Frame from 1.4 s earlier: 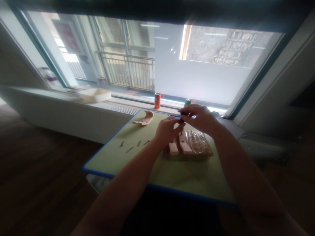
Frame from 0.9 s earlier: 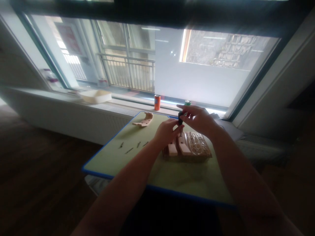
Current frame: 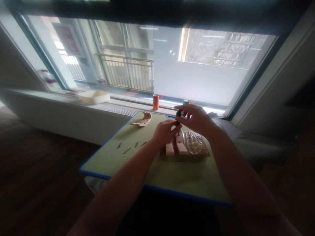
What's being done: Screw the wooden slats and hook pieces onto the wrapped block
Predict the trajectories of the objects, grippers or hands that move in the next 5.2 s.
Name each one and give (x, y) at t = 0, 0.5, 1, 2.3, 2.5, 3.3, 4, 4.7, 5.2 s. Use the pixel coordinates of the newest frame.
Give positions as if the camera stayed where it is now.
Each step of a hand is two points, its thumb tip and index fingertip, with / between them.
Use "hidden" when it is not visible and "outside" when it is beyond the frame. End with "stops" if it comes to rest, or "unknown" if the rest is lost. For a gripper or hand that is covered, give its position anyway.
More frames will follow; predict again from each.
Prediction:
right hand: (178, 118)/(176, 115) (179, 117)/(179, 115) (177, 117)/(178, 117) (177, 118)/(178, 114) (181, 117)/(175, 112) (180, 118)/(176, 115) (176, 118)/(179, 115) (178, 116)/(178, 116) (177, 116)/(183, 118)

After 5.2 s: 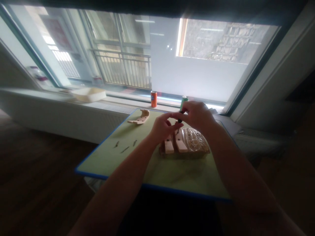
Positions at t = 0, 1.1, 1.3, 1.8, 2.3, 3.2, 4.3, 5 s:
left hand: (181, 125)/(178, 119) (180, 123)/(181, 125) (180, 123)/(180, 122) (181, 126)/(179, 127) (178, 125)/(180, 123) (179, 125)/(180, 124) (172, 127)/(175, 124) (172, 127)/(175, 126)
right hand: (176, 113)/(182, 114) (177, 113)/(181, 113) (178, 113)/(177, 112) (175, 115)/(174, 115) (173, 117)/(177, 116) (174, 113)/(183, 113) (176, 142)/(188, 140) (180, 158)/(187, 152)

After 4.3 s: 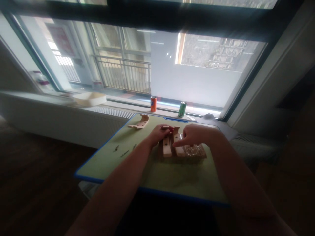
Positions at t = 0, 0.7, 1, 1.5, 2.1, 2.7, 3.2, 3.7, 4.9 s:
black-handled screwdriver: hidden hidden hidden (190, 114) (201, 133) (196, 137) (203, 131) (203, 134) (201, 135)
dark metal screw: hidden hidden hidden hidden hidden hidden hidden (143, 148) (179, 142)
left hand: (171, 131)/(174, 129) (172, 131)/(174, 130) (171, 131)/(174, 130) (169, 132)/(173, 128) (169, 133)/(174, 127) (167, 132)/(172, 124) (151, 121)/(154, 117) (143, 144)/(142, 142) (178, 144)/(177, 143)
right hand: (175, 146)/(187, 144) (178, 161)/(185, 156) (175, 162)/(186, 156) (183, 121)/(177, 113) (197, 124)/(196, 130) (195, 133)/(193, 133) (207, 124)/(206, 123) (208, 124)/(203, 124) (204, 125)/(200, 126)

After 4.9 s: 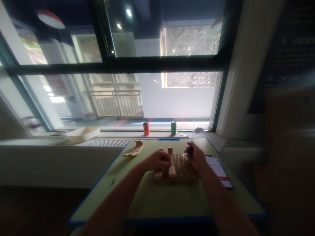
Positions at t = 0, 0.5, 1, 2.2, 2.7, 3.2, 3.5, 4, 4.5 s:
black-handled screwdriver: (190, 151) (189, 151) (178, 144) (184, 135) (178, 139) (185, 143) (187, 134) (181, 139) (180, 144)
left hand: (171, 165)/(170, 163) (171, 163)/(172, 162) (170, 165)/(171, 165) (169, 164)/(173, 162) (172, 167)/(174, 165) (166, 155)/(170, 154) (179, 138)/(181, 134) (185, 147)/(184, 148) (182, 152)/(178, 152)
right hand: (191, 142)/(188, 143) (190, 142)/(187, 143) (180, 136)/(177, 137) (181, 137)/(178, 136) (175, 142)/(174, 141) (184, 150)/(183, 147) (187, 137)/(185, 134) (184, 137)/(183, 133) (181, 145)/(181, 140)

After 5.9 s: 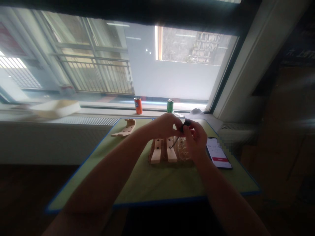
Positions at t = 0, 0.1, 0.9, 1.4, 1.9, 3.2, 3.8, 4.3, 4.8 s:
black-handled screwdriver: (183, 129) (183, 128) (182, 128) (174, 125) (172, 125) (172, 125) (174, 126) (174, 129) (172, 131)
left hand: (185, 135)/(181, 134) (185, 135)/(182, 134) (184, 135)/(181, 134) (177, 134)/(175, 133) (173, 133)/(171, 133) (172, 134)/(170, 132) (174, 134)/(171, 133) (173, 136)/(172, 134) (172, 140)/(172, 137)
right hand: (186, 129)/(185, 122) (185, 129)/(186, 122) (189, 127)/(190, 120) (178, 122)/(175, 115) (174, 124)/(171, 116) (171, 126)/(172, 118) (174, 127)/(174, 118) (176, 127)/(177, 120) (174, 133)/(173, 124)

